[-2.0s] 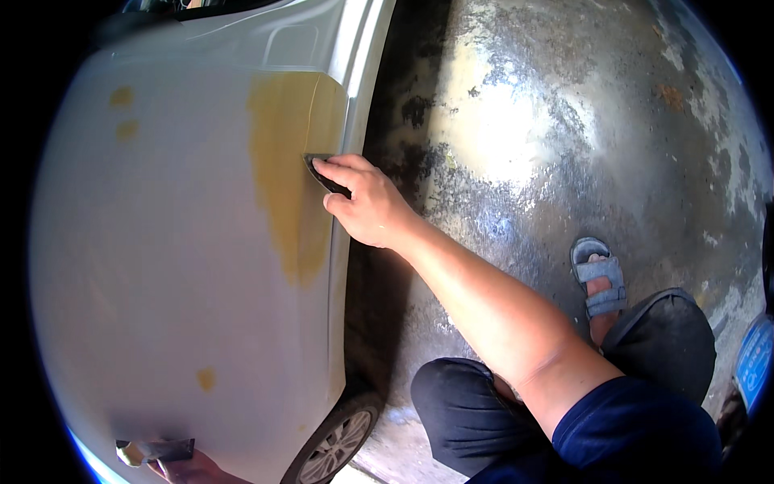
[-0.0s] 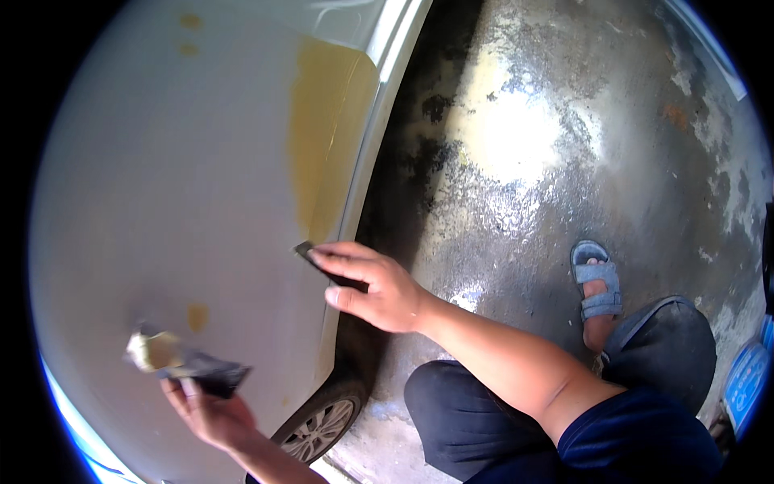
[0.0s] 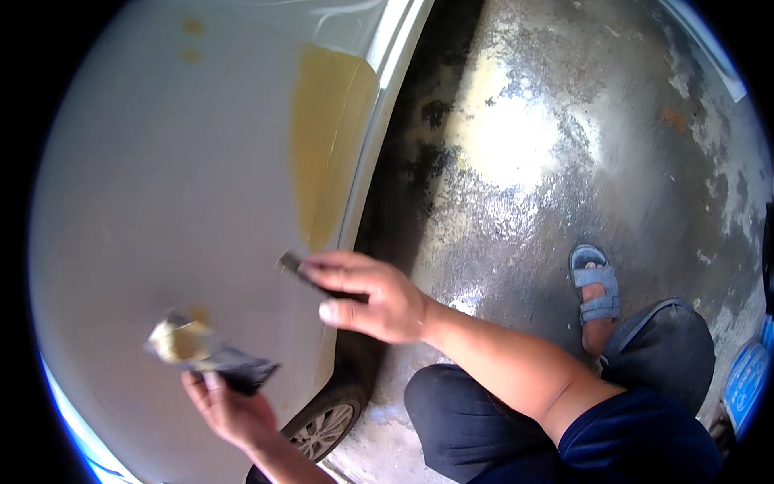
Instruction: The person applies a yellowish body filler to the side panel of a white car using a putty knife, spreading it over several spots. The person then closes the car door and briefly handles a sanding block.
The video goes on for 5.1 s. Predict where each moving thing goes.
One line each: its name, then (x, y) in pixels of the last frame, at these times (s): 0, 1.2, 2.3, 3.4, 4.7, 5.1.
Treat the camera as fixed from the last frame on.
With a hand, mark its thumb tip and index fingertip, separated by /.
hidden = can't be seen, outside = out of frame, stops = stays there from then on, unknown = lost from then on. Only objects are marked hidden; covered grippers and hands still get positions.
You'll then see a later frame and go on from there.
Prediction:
small dark putty spreader: (317, 280) (360, 107) (332, 264) (365, 90) (369, 85) (375, 75)
metal plate with yellow filler: (210, 355) (243, 356) (238, 343) (101, 363) stops
left hand: (207, 379)/(189, 356) (235, 373)/(225, 354) (233, 364)/(225, 344) (102, 394)/(87, 358) (103, 384)/(90, 355) (103, 385)/(90, 355)
right hand: (327, 319)/(304, 281) (365, 138)/(359, 108) (337, 296)/(321, 268) (365, 121)/(362, 88) (370, 113)/(367, 82) (371, 101)/(375, 72)

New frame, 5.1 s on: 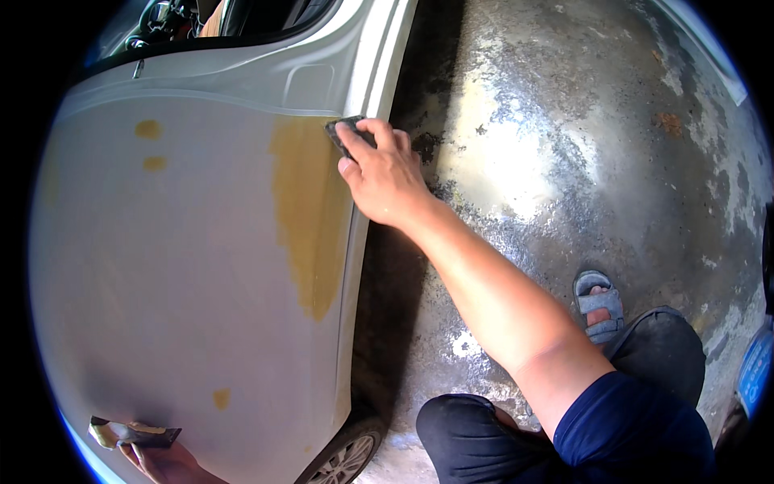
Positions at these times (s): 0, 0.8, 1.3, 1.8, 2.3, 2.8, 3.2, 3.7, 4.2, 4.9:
small dark putty spreader: (348, 136) (363, 132) (340, 219) (335, 295) (355, 231) (338, 291) (345, 338) (322, 364) (312, 348) (360, 150)
metal plate with yellow filler: (134, 434) (135, 436) (131, 436) (127, 430) (128, 427) (127, 434) (127, 427) (249, 380) (232, 354) (112, 406)
left hand: (136, 451)/(119, 425) (138, 454)/(119, 426) (135, 450)/(119, 428) (129, 445)/(114, 419) (128, 443)/(113, 416) (133, 456)/(119, 434) (134, 452)/(119, 429) (252, 406)/(235, 384) (245, 393)/(221, 364) (119, 425)/(103, 406)
right hand: (348, 166)/(347, 131) (365, 155)/(362, 126) (349, 248)/(336, 217) (343, 322)/(328, 296) (363, 259)/(355, 227) (348, 314)/(337, 285) (351, 352)/(339, 326) (354, 395)/(329, 370) (351, 383)/(318, 365) (363, 161)/(363, 141)

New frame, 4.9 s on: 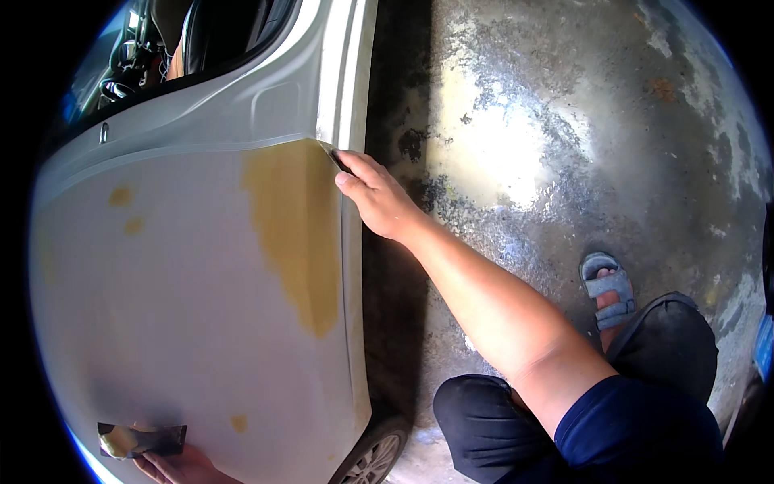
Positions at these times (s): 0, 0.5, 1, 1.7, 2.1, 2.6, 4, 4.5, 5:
small dark putty spreader: (339, 163) (335, 156) (324, 155) (348, 156) (350, 158) (334, 194) (305, 377) (305, 387) (364, 201)
metal plate with yellow filler: (141, 440) (142, 443) (141, 443) (142, 445) (142, 445) (138, 444) (263, 385) (250, 388) (136, 446)
left hand: (151, 457)/(134, 442) (145, 454)/(128, 440) (149, 455)/(132, 442) (144, 456)/(129, 440) (154, 454)/(137, 444) (160, 439)/(136, 442) (259, 414)/(246, 393) (268, 419)/(249, 397) (153, 469)/(135, 457)
right hand: (342, 176)/(341, 153) (344, 173)/(341, 152) (333, 173)/(332, 153) (354, 168)/(348, 151) (355, 169)/(347, 153) (347, 208)/(339, 189) (350, 404)/(310, 373) (352, 416)/(319, 401) (376, 213)/(364, 196)

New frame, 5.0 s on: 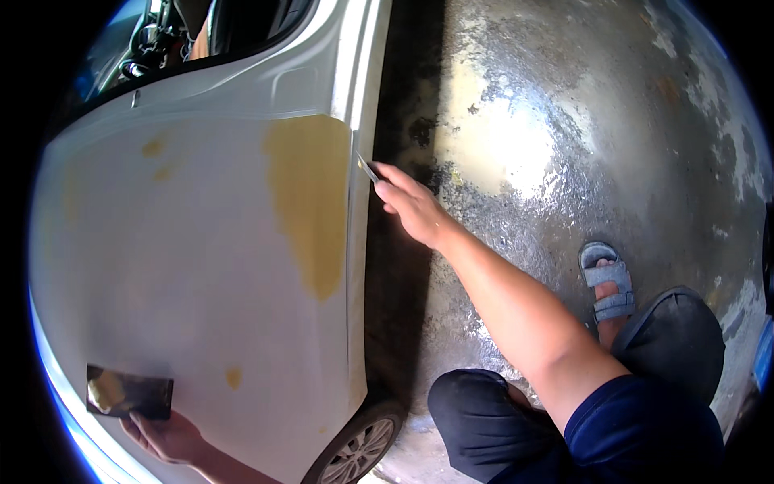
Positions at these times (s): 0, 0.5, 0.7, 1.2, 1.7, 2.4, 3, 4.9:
small dark putty spreader: (370, 173) (352, 143) (351, 155) (349, 154) (347, 194) (343, 262) (339, 157) (358, 145)
left hand: (142, 417)/(126, 405) (148, 396)/(126, 403) (146, 389)/(125, 397) (146, 383)/(124, 389) (145, 385)/(124, 390) (145, 390)/(126, 394) (150, 394)/(128, 397) (134, 409)/(124, 394)
right hand: (380, 183)/(371, 169) (357, 156)/(355, 138) (361, 163)/(356, 148) (357, 166)/(351, 151) (356, 206)/(349, 189) (351, 280)/(343, 255) (350, 168)/(348, 155) (364, 157)/(365, 139)

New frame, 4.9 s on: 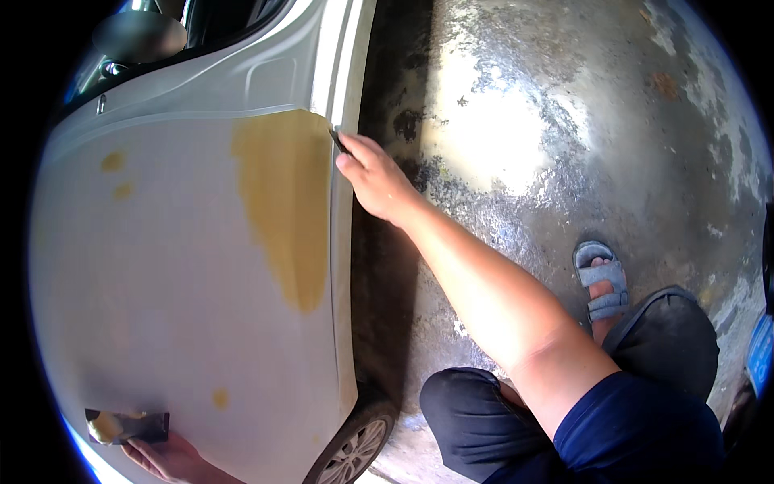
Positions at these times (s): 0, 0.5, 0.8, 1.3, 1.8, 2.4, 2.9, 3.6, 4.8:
small dark putty spreader: (339, 143) (316, 146) (314, 197) (322, 287) (327, 330) (357, 303) (362, 317) (325, 342) (326, 142)
metal plate with yellow filler: (127, 427) (127, 438) (128, 434) (127, 429) (123, 422) (121, 425) (119, 422) (120, 413) (88, 408)
left hand: (129, 439)/(117, 424) (138, 445)/(125, 431) (145, 435)/(130, 429) (133, 441)/(120, 427) (127, 436)/(115, 418) (133, 438)/(119, 425) (135, 433)/(117, 426) (127, 430)/(114, 416) (101, 397)/(88, 386)
right hand: (345, 157)/(347, 136) (326, 160)/(324, 143) (325, 212)/(319, 189) (331, 306)/(322, 279) (338, 337)/(326, 318) (343, 273)/(337, 290) (342, 291)/(334, 300) (324, 349)/(313, 336) (333, 159)/(335, 140)

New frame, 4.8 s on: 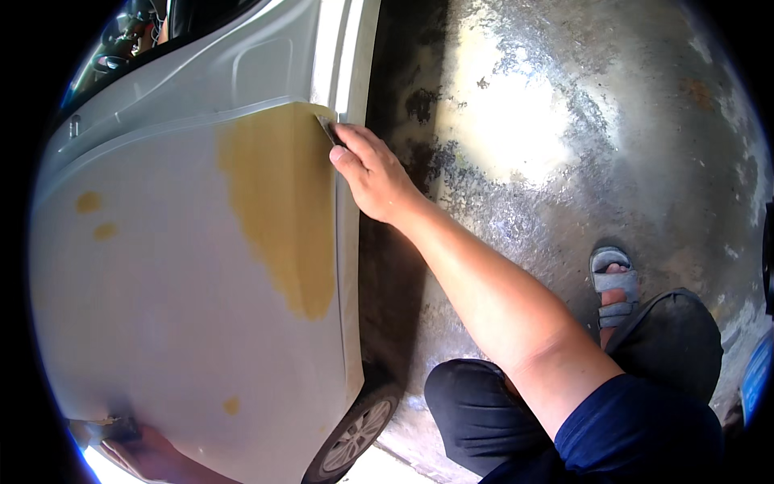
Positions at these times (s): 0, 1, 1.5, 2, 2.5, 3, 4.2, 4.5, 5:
small dark putty spreader: (329, 133) (359, 191) (316, 125) (319, 286) (305, 333) (378, 176) (345, 164) (357, 142) (337, 118)
metal plate with yellow filler: (104, 431) (105, 423) (105, 428) (103, 421) (204, 332) (343, 412) (430, 402) (434, 383) (433, 387)
left hand: (114, 417)/(100, 408) (119, 417)/(102, 415) (110, 432)/(98, 416) (114, 425)/(102, 416) (194, 367)/(186, 336) (329, 431)/(327, 415) (424, 439)/(424, 419) (425, 432)/(427, 415) (432, 432)/(431, 408)
right hand: (337, 153)/(340, 129) (357, 213)/(353, 189) (322, 137)/(324, 119) (332, 287)/(323, 261) (338, 388)/(311, 357) (367, 131)/(358, 161) (330, 110)/(319, 144) (342, 100)/(335, 127) (326, 121)/(322, 158)

